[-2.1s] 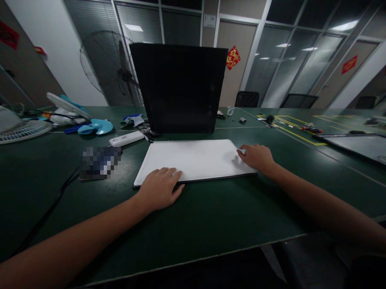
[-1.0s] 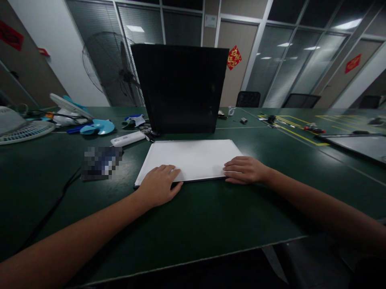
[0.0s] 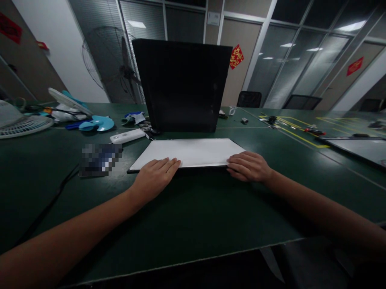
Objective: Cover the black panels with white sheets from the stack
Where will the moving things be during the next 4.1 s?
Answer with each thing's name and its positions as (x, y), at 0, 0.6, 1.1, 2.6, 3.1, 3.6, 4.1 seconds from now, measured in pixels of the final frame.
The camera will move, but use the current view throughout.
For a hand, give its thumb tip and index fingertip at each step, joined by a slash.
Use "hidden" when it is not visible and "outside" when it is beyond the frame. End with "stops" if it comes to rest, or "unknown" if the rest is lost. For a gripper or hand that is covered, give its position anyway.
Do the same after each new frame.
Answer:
black flat panel: (193, 157) (208, 147) (275, 141) (190, 165) (196, 163) stops
glossy white sheet: hidden hidden hidden (263, 147) (267, 151) stops
left hand: (169, 170)/(181, 164) (182, 191)/(196, 186) (181, 182)/(190, 170) (188, 191)/(189, 173) (179, 191)/(188, 176) stops
right hand: (231, 172)/(226, 169) (263, 142)/(258, 138) (307, 139)/(312, 132) (229, 156)/(226, 149) (243, 148)/(248, 143) (243, 149)/(251, 147) (246, 147)/(252, 144)

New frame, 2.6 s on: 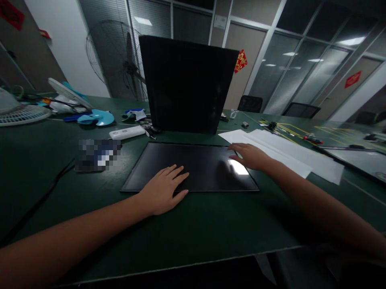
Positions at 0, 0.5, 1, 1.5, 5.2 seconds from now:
glossy white sheet: (265, 153) (268, 156) (269, 157) (270, 158) (201, 163)
left hand: (188, 193)/(190, 174) (179, 192)/(189, 177) (181, 189)/(185, 179) (180, 190)/(186, 179) (182, 182)/(178, 173)
right hand: (230, 160)/(228, 153) (244, 152)/(249, 148) (244, 153)/(251, 152) (247, 152)/(253, 149) unknown

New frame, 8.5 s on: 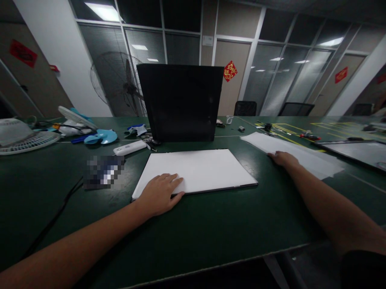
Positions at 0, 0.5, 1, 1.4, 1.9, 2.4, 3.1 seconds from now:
translucent white sheet: (289, 154) (254, 126) (189, 174) (196, 167) (199, 168) (194, 169) (194, 170)
left hand: (183, 193)/(183, 179) (182, 193)/(183, 180) (181, 196)/(182, 189) (182, 199)/(189, 195) (181, 190)/(194, 186) (180, 191)/(185, 186) (184, 195)/(185, 181)
right hand: (268, 153)/(275, 155) (259, 146)/(260, 143) (220, 181)/(212, 177) (219, 183)/(214, 177) (217, 194)/(211, 180) (218, 190)/(208, 181) (247, 151)/(244, 143)

